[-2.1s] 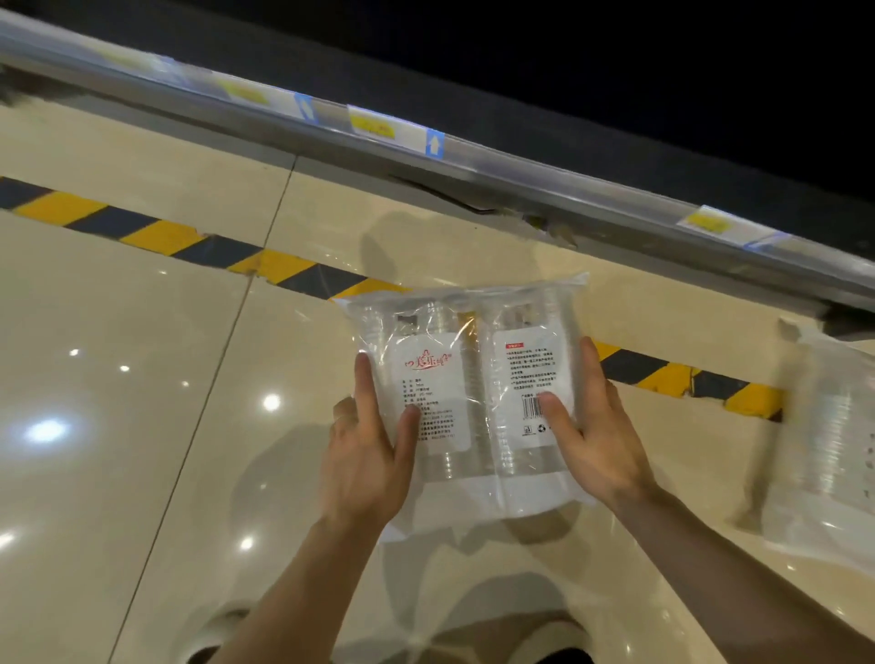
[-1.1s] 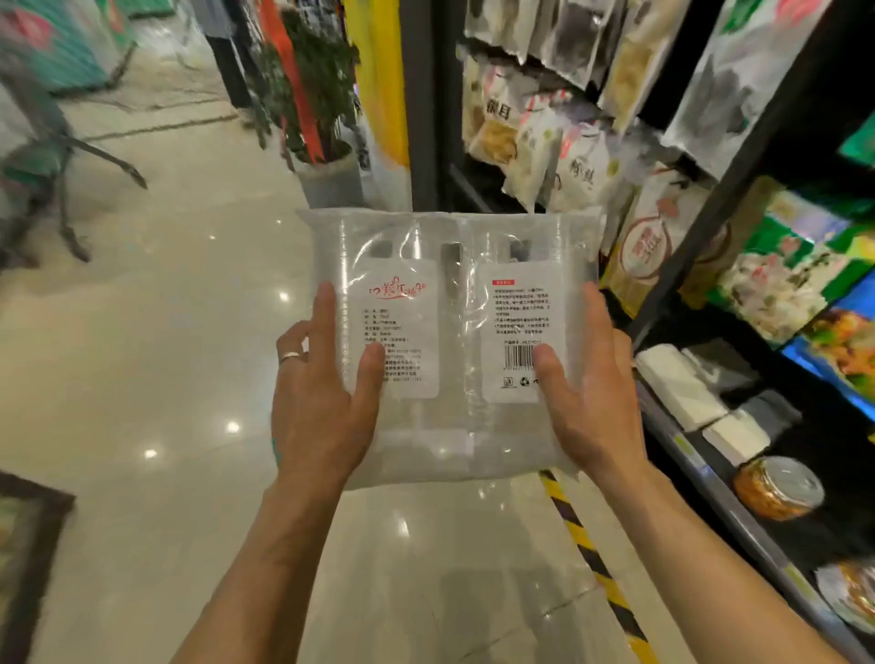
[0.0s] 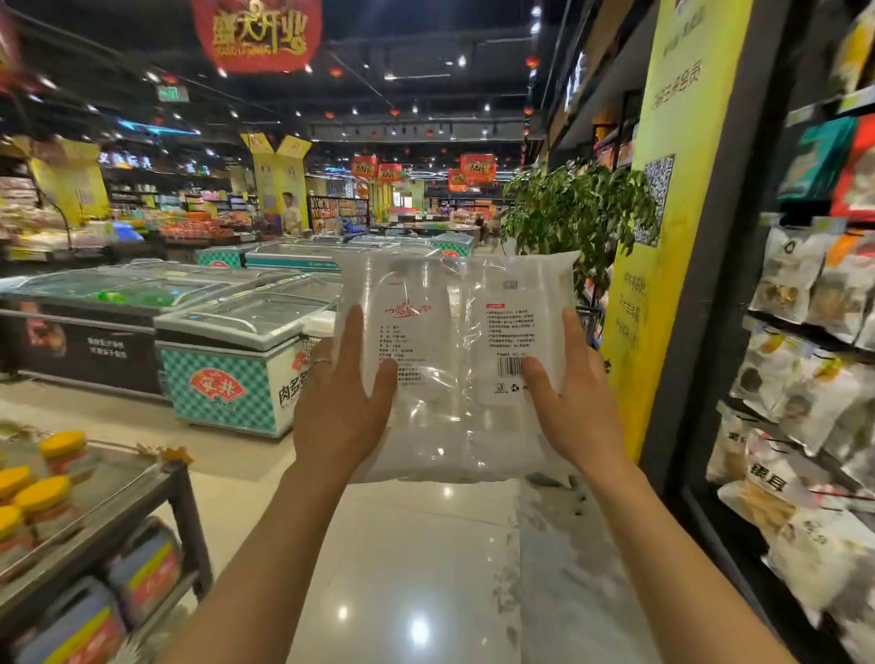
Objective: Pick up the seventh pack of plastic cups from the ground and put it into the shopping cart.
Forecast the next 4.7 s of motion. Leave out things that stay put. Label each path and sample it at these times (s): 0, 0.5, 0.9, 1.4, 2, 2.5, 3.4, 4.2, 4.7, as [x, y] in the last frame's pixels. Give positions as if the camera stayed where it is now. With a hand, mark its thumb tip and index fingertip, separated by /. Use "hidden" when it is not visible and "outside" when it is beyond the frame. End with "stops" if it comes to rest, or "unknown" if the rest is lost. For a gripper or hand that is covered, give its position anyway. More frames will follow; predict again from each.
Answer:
clear pack of plastic cups with white labels: [455, 363] [464, 317] [427, 289] [388, 264] [405, 247] [405, 244] [384, 240] [379, 250] [357, 269]
left hand: [390, 357]/[352, 302] [424, 304]/[396, 270] [391, 278]/[371, 252] [360, 256]/[345, 235] [387, 241]/[377, 226] [389, 240]/[380, 226] [372, 237]/[364, 226] [369, 251]/[360, 243] [349, 274]/[338, 269]
right hand: [529, 354]/[570, 304] [514, 299]/[537, 268] [459, 274]/[477, 251] [413, 255]/[427, 238] [426, 242]/[436, 228] [422, 238]/[430, 227] [399, 236]/[405, 227] [391, 248]/[390, 241] [366, 261]/[361, 256]

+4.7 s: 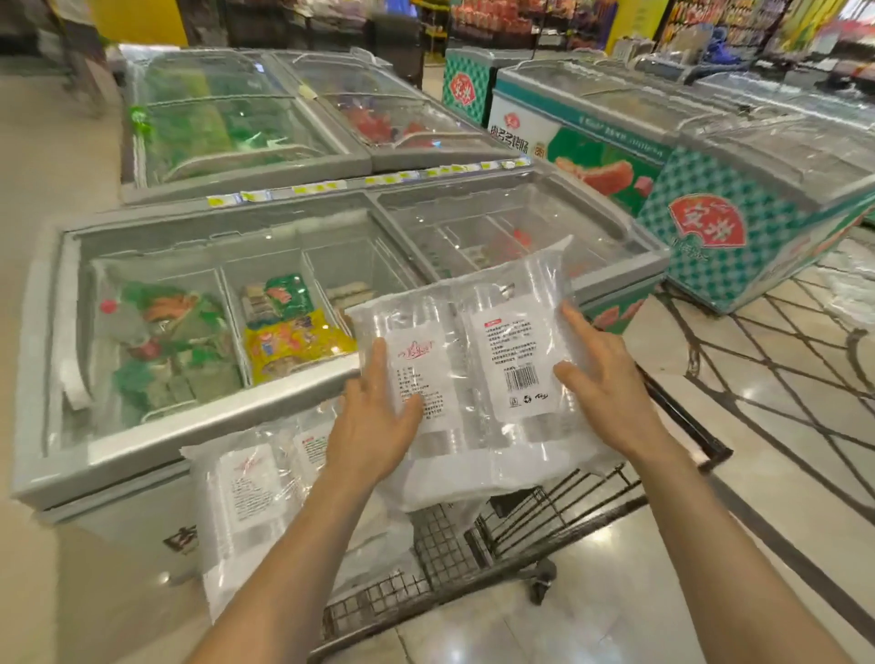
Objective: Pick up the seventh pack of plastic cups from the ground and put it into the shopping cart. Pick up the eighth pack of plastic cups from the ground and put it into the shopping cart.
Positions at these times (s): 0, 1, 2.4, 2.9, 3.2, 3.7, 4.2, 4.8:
clear pack of plastic cups with white labels: [479, 383] [441, 429] [477, 401] hidden hidden hidden hidden hidden
left hand: [418, 391]/[376, 337] [381, 423]/[350, 407] [200, 285]/[97, 239] unknown
right hand: [557, 364]/[562, 304] [445, 422]/[439, 395] [254, 238]/[244, 163] unknown

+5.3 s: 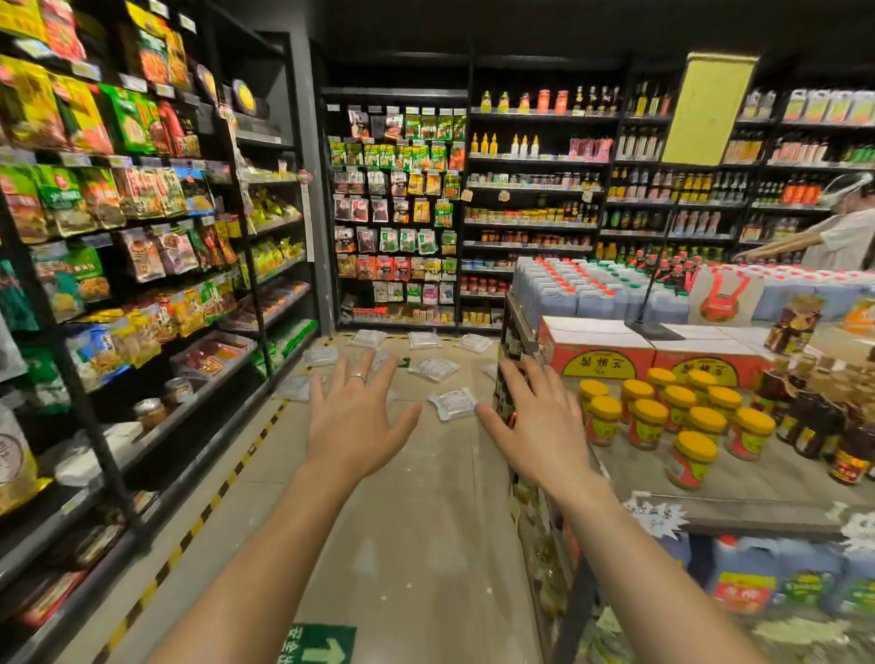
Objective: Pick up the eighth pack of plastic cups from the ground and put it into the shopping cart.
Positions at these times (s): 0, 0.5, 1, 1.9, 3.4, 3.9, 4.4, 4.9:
left hand: [417, 393]/[392, 345] [381, 342]/[364, 312] [392, 288]/[376, 269] [357, 256]/[348, 244] [379, 252]/[375, 250] [366, 274]/[366, 273] [367, 322]/[366, 321] [365, 371]/[363, 369]
right hand: [482, 399]/[504, 352] [426, 340]/[444, 314] [421, 286]/[432, 267] [377, 253]/[387, 240] [388, 251]/[395, 250] [378, 273]/[389, 274] [379, 326]/[389, 327] [381, 377]/[390, 377]

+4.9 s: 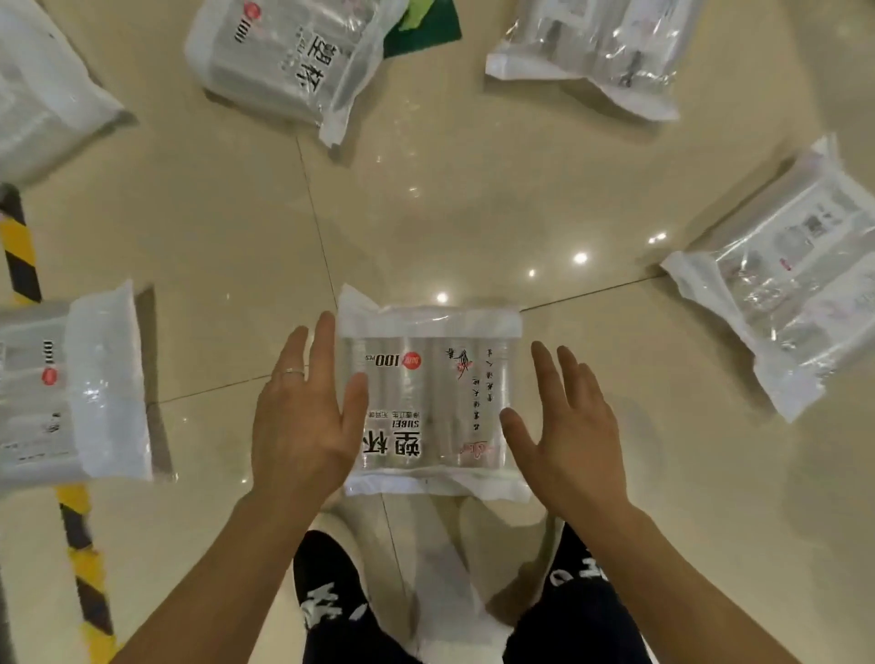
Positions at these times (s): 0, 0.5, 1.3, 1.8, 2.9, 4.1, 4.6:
clear pack of plastic cups with 100 PCS print: [429, 400] [429, 395] [379, 235] hidden hidden hidden hidden
left hand: [362, 369]/[328, 316] [371, 383]/[344, 346] [194, 198]/[89, 84] unknown
right hand: [507, 402]/[541, 340] [482, 393]/[514, 351] [524, 174]/[606, 19] unknown

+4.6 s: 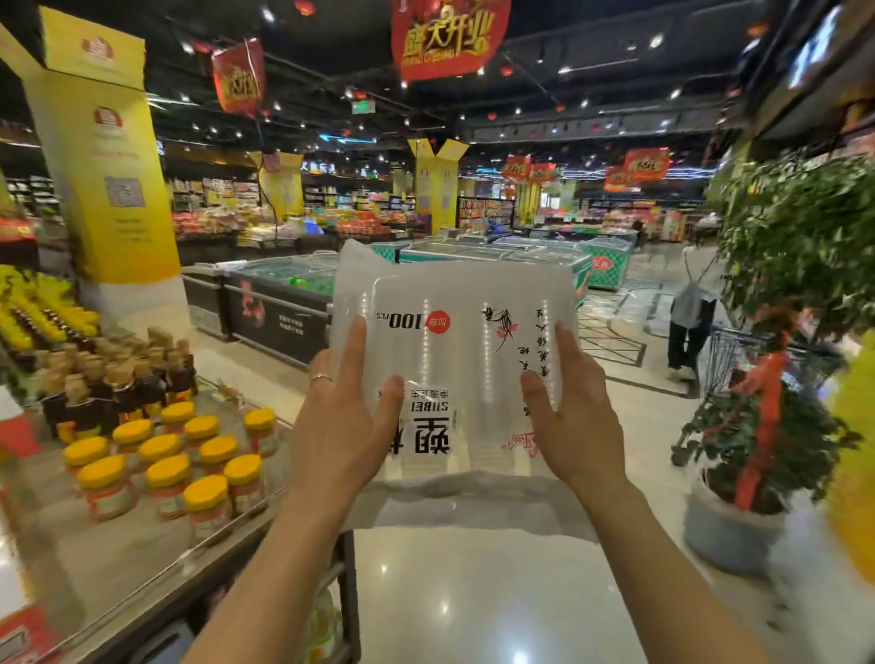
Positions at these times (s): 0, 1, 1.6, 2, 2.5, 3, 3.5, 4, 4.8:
clear pack of plastic cups with 100 PCS print: [458, 390] [538, 284] [567, 271] [559, 255] [551, 252] [560, 250] [558, 251] [535, 251] [511, 272]
left hand: [394, 367]/[354, 307] [508, 281]/[494, 251] [542, 273]/[531, 250] [542, 256]/[533, 239] [537, 255]/[530, 239] [545, 253]/[538, 240] [542, 256]/[536, 244] [522, 258]/[515, 250] [501, 286]/[490, 284]
right hand: [530, 364]/[562, 315] [577, 284]/[595, 262] [597, 272]/[610, 256] [586, 257]/[599, 243] [574, 256]/[584, 245] [578, 255]/[583, 244] [570, 256]/[574, 246] [546, 254]/[548, 247] [512, 272]/[509, 266]

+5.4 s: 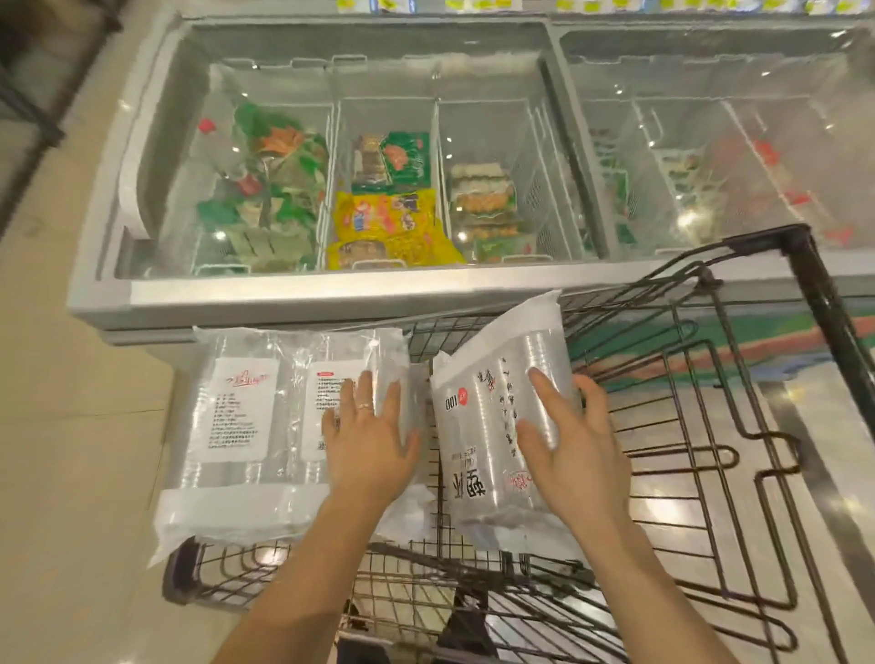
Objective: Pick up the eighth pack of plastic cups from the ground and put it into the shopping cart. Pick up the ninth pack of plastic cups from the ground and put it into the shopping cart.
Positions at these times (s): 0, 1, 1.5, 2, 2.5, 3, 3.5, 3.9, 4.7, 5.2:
clear pack of plastic cups with 100 PCS print: [503, 427] [483, 466] hidden hidden hidden hidden hidden hidden hidden hidden
left hand: [418, 417]/[393, 371] [352, 386]/[323, 332] outside unknown
right hand: [519, 420]/[532, 369] [426, 354]/[452, 295] outside unknown

